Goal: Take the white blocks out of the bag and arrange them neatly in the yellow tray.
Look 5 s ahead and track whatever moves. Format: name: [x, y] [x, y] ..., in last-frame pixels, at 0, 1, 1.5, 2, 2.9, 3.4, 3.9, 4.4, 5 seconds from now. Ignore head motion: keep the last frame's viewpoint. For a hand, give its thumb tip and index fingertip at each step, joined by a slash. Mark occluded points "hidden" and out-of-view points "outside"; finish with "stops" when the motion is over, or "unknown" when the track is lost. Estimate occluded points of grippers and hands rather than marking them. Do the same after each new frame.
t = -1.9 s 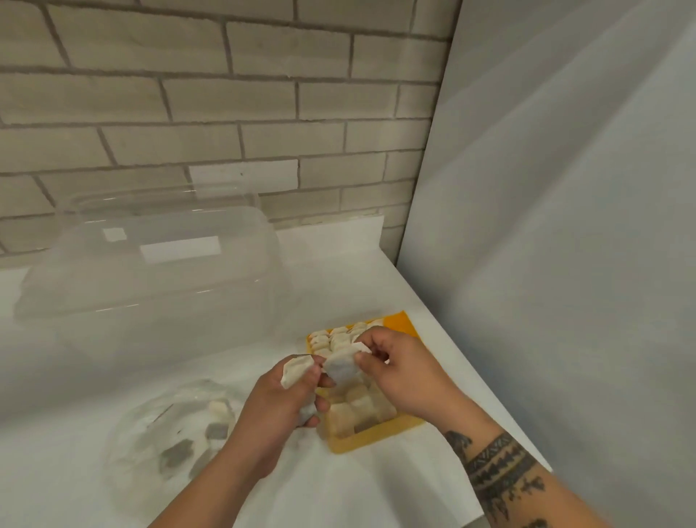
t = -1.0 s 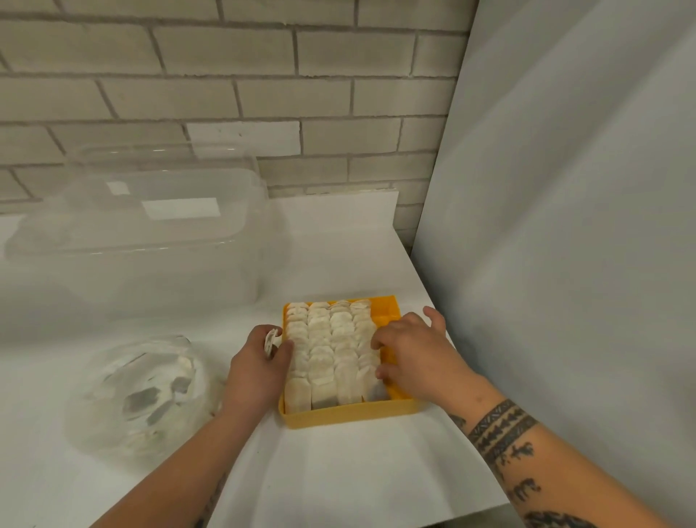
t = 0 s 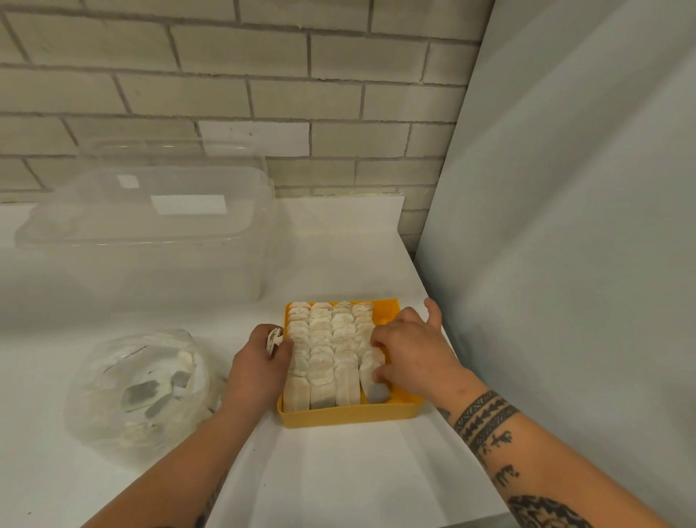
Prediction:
handful of white blocks: [274, 340] [263, 317] [325, 328] [312, 335] [291, 342] [302, 330] [328, 320] [314, 315] [315, 325]
white block: hidden hidden [353, 331] [370, 347] [368, 383] stops
white block: hidden hidden hidden hidden hidden hidden [343, 318] [374, 304] [379, 309]
left hand: [285, 336]/[283, 334] [268, 317]/[279, 320] [355, 321]/[354, 320] [332, 335]/[327, 333] [308, 337]/[303, 334] [306, 332]/[314, 311] [360, 325]/[347, 298] [327, 309]/[337, 311] [326, 320]/[334, 316]
right hand: [368, 366]/[371, 340] [387, 323]/[384, 317] [351, 332]/[356, 321] [373, 335]/[368, 336] [369, 390]/[377, 378] [356, 331]/[364, 331] [353, 310]/[357, 314] [376, 295]/[378, 297] [373, 307]/[376, 302]

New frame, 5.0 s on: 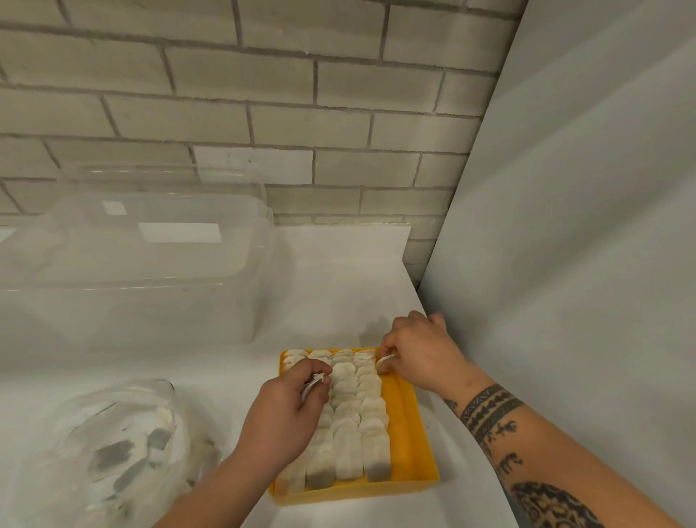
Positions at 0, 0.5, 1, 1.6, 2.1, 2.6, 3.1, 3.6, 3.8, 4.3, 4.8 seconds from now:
handful of white blocks: [313, 384] [313, 383] [308, 381] [330, 391] hidden hidden hidden hidden hidden hidden hidden
white block: hidden hidden hidden [359, 385] [395, 342] [389, 370] [387, 368] [387, 368] [388, 370] hidden hidden
white block: hidden hidden hidden hidden hidden hidden hidden hidden hidden [347, 379] [371, 364]
left hand: [326, 378]/[335, 375] [326, 378]/[333, 374] [307, 386]/[321, 357] [359, 395]/[356, 369] [318, 364]/[328, 362] [283, 377]/[288, 350] [281, 377]/[286, 348] [282, 377]/[287, 349] [283, 376]/[288, 347] [346, 391]/[325, 305] [369, 373]/[372, 372]
right hand: [378, 356]/[380, 350] [376, 354]/[391, 354] [382, 357]/[389, 354] [364, 375]/[367, 373] [403, 331]/[396, 331] [384, 361]/[384, 357] [385, 352]/[389, 353] [386, 350]/[388, 347] [389, 350]/[388, 348] [349, 376]/[344, 371] [377, 358]/[372, 358]

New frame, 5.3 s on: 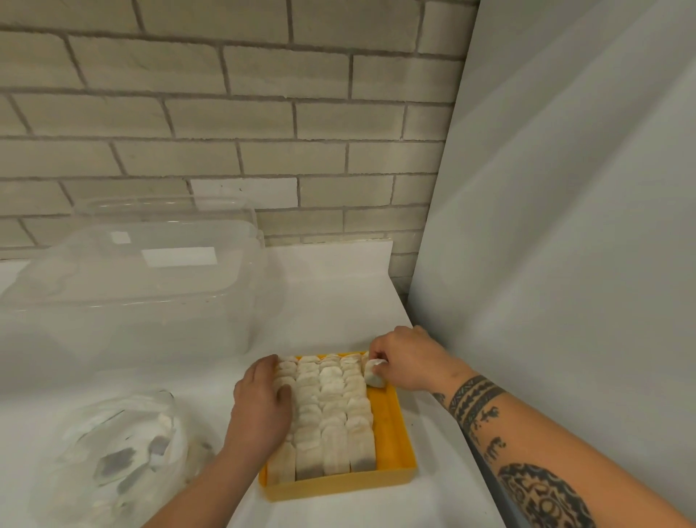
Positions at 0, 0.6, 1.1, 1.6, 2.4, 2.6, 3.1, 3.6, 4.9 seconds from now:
clear plastic bag: [120, 461] [120, 461] [120, 461] [130, 476] [108, 470] [118, 473] [120, 492] stops
handful of white blocks: hidden hidden hidden hidden hidden hidden [62, 484] [69, 452] [61, 468]
left hand: [280, 391]/[276, 361] [277, 386]/[260, 354] [232, 361]/[238, 349] [124, 464]/[126, 455] [116, 452]/[118, 458] [87, 425]/[102, 424] [49, 470]/[104, 432] [89, 461]/[105, 438] [72, 449]/[90, 451]
right hand: [372, 359]/[369, 359] [381, 360]/[372, 354] [296, 369]/[298, 364] [152, 463]/[188, 446] [121, 453]/[95, 452] [141, 455]/[124, 459] [136, 468]/[122, 482] [66, 516]/[92, 500] [96, 490]/[121, 483]

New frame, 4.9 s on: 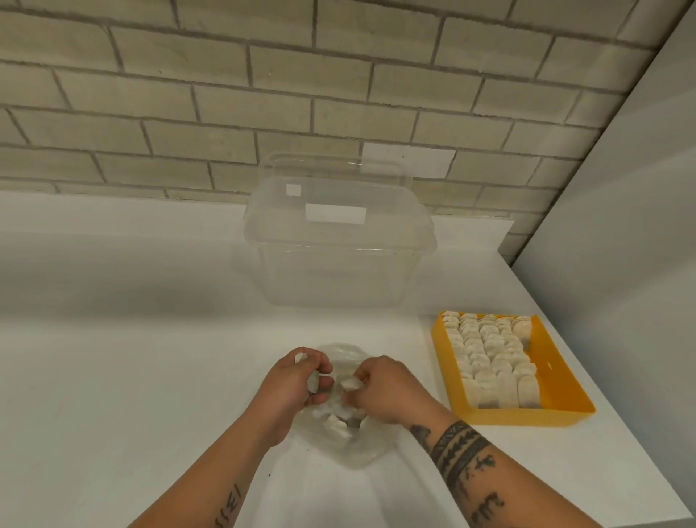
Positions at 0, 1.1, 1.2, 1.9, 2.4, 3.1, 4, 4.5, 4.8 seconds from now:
handful of white blocks: [310, 376] [282, 366] [287, 368] [298, 375] [310, 386] [329, 387] [487, 362] [445, 351] [441, 354]
white block: hidden hidden hidden hidden hidden [379, 346] [569, 311] [538, 343] [527, 344]
left hand: [316, 362]/[328, 366] [299, 344]/[299, 336] [301, 344]/[302, 337] [313, 348]/[313, 334] [333, 331]/[336, 336] [343, 335]/[347, 338] [505, 323]/[508, 324] [457, 323]/[450, 317] [452, 327]/[448, 320]
right hand: [342, 396]/[356, 394] [326, 416]/[325, 403] [331, 416]/[328, 417] [350, 370]/[353, 378] [353, 372]/[363, 384] [376, 349]/[379, 348] [565, 299]/[571, 300] [544, 334]/[534, 332] [535, 328]/[528, 326]

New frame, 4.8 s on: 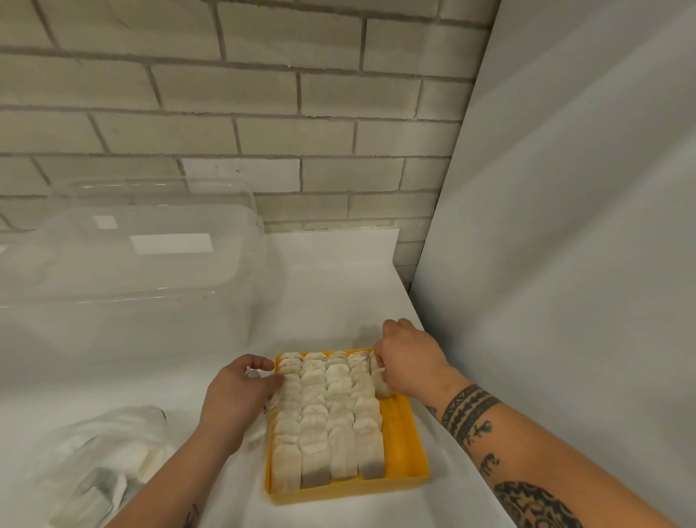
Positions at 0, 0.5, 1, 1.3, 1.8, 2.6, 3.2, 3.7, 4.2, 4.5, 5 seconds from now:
handful of white blocks: [259, 414] [260, 415] [295, 396] [320, 423] [327, 417] [293, 386] [292, 385] [299, 382] [324, 388] [343, 372] [333, 364]
white block: hidden hidden hidden [340, 383] [372, 363] [386, 383] [383, 385] [390, 393] [400, 406] hidden hidden
left hand: [280, 375]/[275, 368] [280, 375]/[274, 368] [302, 343]/[313, 359] [342, 354]/[352, 378] [367, 361]/[374, 368] [305, 332]/[314, 341] [304, 334]/[312, 343] [292, 331]/[306, 342] [330, 358]/[341, 365] [371, 360]/[374, 365] [359, 360]/[356, 368]
right hand: [389, 362]/[384, 359] [383, 360]/[385, 346] [326, 388]/[321, 365] [355, 371]/[352, 374] [379, 343]/[369, 340] [387, 368]/[383, 369] [389, 377]/[381, 350] [338, 389]/[327, 363] [380, 348]/[380, 352] [381, 347]/[379, 345] [378, 351]/[374, 350]

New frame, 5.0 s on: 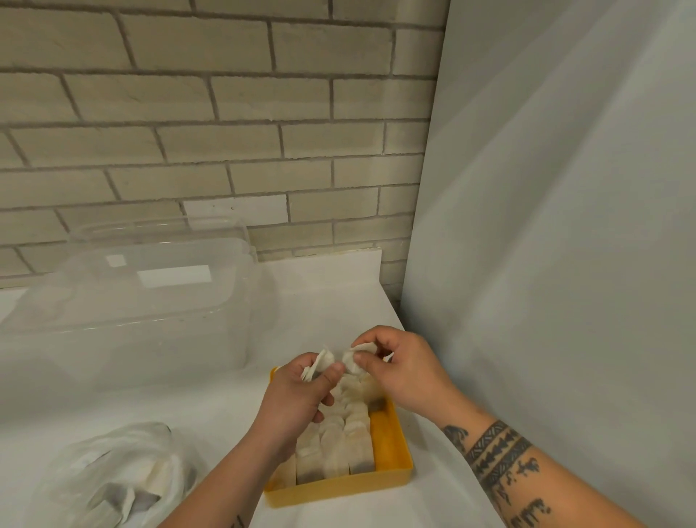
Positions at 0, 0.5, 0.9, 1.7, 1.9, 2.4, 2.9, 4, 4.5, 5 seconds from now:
handful of white blocks: [318, 367] [272, 376] [270, 382] [269, 382] [284, 376] [325, 395] [314, 387] hidden hidden hidden
white block: [358, 358] [373, 386] [372, 400] [371, 397] [373, 400] [378, 407] [378, 407] hidden hidden hidden
white block: hidden hidden hidden hidden hidden [356, 389] [352, 365] [370, 402] [372, 407] [376, 412]
left hand: [340, 362]/[339, 369] [291, 369]/[282, 371] [282, 391]/[276, 376] [284, 379]/[276, 376] [298, 368]/[293, 372] [354, 386]/[351, 397] [346, 374]/[344, 383] [333, 407]/[327, 389] [338, 404]/[332, 383] [348, 420]/[341, 369]
right hand: [356, 352]/[352, 350] [374, 379]/[370, 377] [372, 386]/[366, 384] [356, 367]/[359, 361] [334, 362]/[328, 337] [356, 355]/[352, 361] [356, 355]/[358, 359] [364, 402]/[366, 375] [375, 396]/[371, 367] [325, 393]/[327, 394]

